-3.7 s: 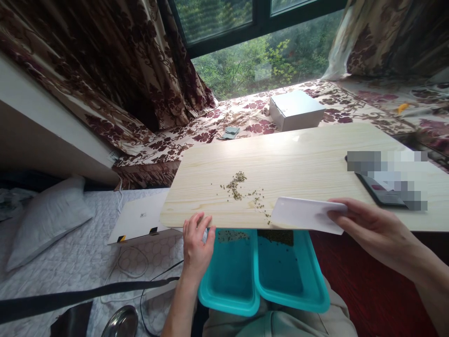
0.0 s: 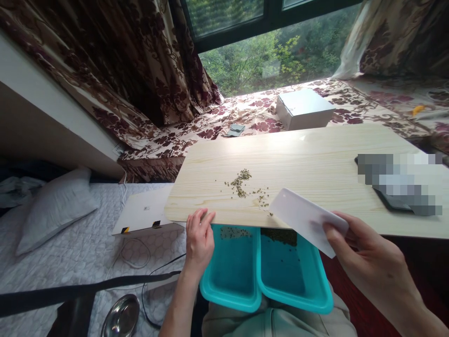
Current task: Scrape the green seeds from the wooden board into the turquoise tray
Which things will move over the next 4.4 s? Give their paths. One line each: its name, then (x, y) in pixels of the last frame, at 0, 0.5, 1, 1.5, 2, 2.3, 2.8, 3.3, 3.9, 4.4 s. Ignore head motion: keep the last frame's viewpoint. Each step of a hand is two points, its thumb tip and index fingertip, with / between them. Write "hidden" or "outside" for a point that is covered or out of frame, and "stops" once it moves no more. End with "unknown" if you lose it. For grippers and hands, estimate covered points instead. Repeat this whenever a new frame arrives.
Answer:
white plastic scraper: (307, 220) (307, 223) (283, 218) (275, 214) (273, 219) (257, 225) (314, 208) (308, 205) (293, 200) (279, 211)
right hand: (325, 223)/(322, 217) (325, 228)/(322, 221) (302, 225)/(299, 218) (293, 220)/(290, 215) (287, 224)/(284, 217) (274, 229)/(270, 223) (333, 211)/(329, 209) (325, 208)/(320, 206) (313, 202)/(306, 200) (296, 206)/(287, 208)

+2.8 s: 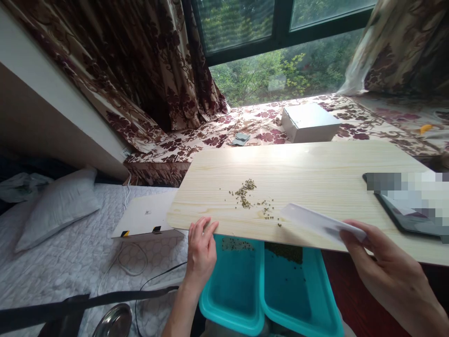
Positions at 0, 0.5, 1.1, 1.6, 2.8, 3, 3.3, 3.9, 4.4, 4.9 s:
white plastic scraper: (322, 225) (315, 221) (300, 215) (285, 225) (280, 211) (275, 212) (283, 219) (301, 207) (297, 209) (298, 219)
right hand: (342, 230)/(337, 227) (333, 225)/(328, 223) (321, 218)/(313, 216) (303, 222)/(293, 222) (295, 202)/(287, 201) (293, 202)/(285, 202) (299, 209)/(291, 209) (319, 210)/(315, 206) (313, 211)/(310, 207) (318, 222)/(313, 215)

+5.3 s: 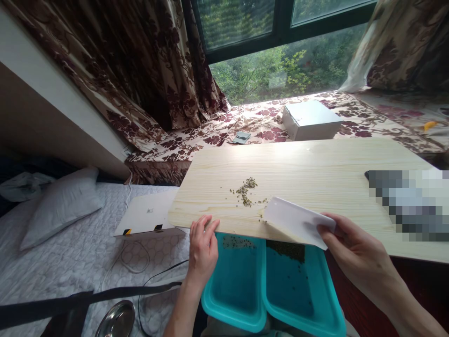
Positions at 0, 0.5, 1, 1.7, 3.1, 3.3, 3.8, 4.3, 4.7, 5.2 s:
white plastic scraper: (298, 222) (287, 226) (277, 221) (308, 217) (295, 211) (297, 213) (296, 213) (279, 216) (280, 206) (275, 207)
right hand: (318, 227)/(312, 219) (309, 230)/(303, 223) (294, 226)/(290, 218) (326, 223)/(322, 214) (316, 214)/(309, 208) (317, 215)/(311, 211) (315, 215)/(308, 212) (297, 216)/(290, 214) (299, 206)/(290, 204) (291, 205)/(285, 205)

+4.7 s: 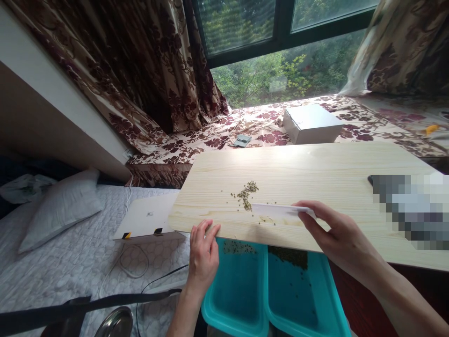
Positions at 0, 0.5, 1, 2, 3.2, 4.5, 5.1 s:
white plastic scraper: (282, 212) (277, 212) (295, 214) (289, 216) (265, 212) (264, 249) (313, 208)
right hand: (301, 211)/(293, 209) (293, 211)/(288, 210) (310, 210)/(307, 211) (307, 211)/(302, 213) (282, 206)/(276, 203) (281, 229)/(267, 226) (331, 209)/(325, 205)

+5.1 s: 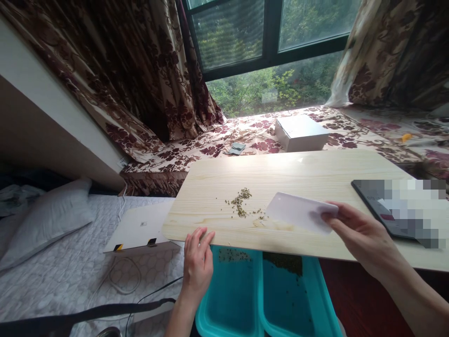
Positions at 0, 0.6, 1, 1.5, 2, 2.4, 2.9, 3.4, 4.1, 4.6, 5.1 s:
white plastic scraper: (301, 213) (290, 227) (263, 237) (291, 227) (294, 219) (291, 219) (292, 216) (292, 218) (293, 219) (288, 208) (288, 209)
right hand: (316, 213)/(312, 210) (307, 227)/(302, 221) (278, 240)/(274, 232) (307, 235)/(302, 226) (313, 223)/(306, 218) (307, 223)/(299, 217) (310, 222)/(304, 216) (311, 223)/(305, 217) (312, 222)/(305, 217) (304, 207)/(299, 206) (304, 206)/(298, 205)

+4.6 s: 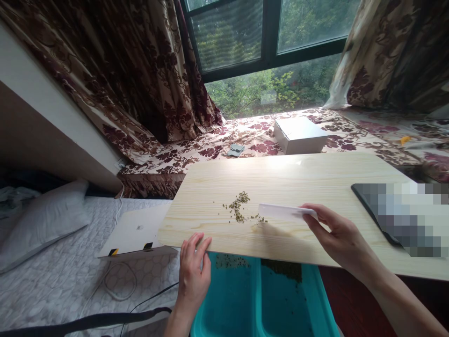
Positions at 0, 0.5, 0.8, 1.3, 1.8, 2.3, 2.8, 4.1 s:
white plastic scraper: (286, 213) (286, 214) (290, 218) (291, 224) (290, 219) (292, 219) (294, 221) (288, 223)
right hand: (303, 213)/(298, 211) (303, 212)/(297, 210) (308, 214)/(302, 212) (309, 219)/(305, 217) (306, 215)/(303, 213) (308, 216)/(303, 212) (312, 220)/(306, 215) (304, 219)/(299, 215)

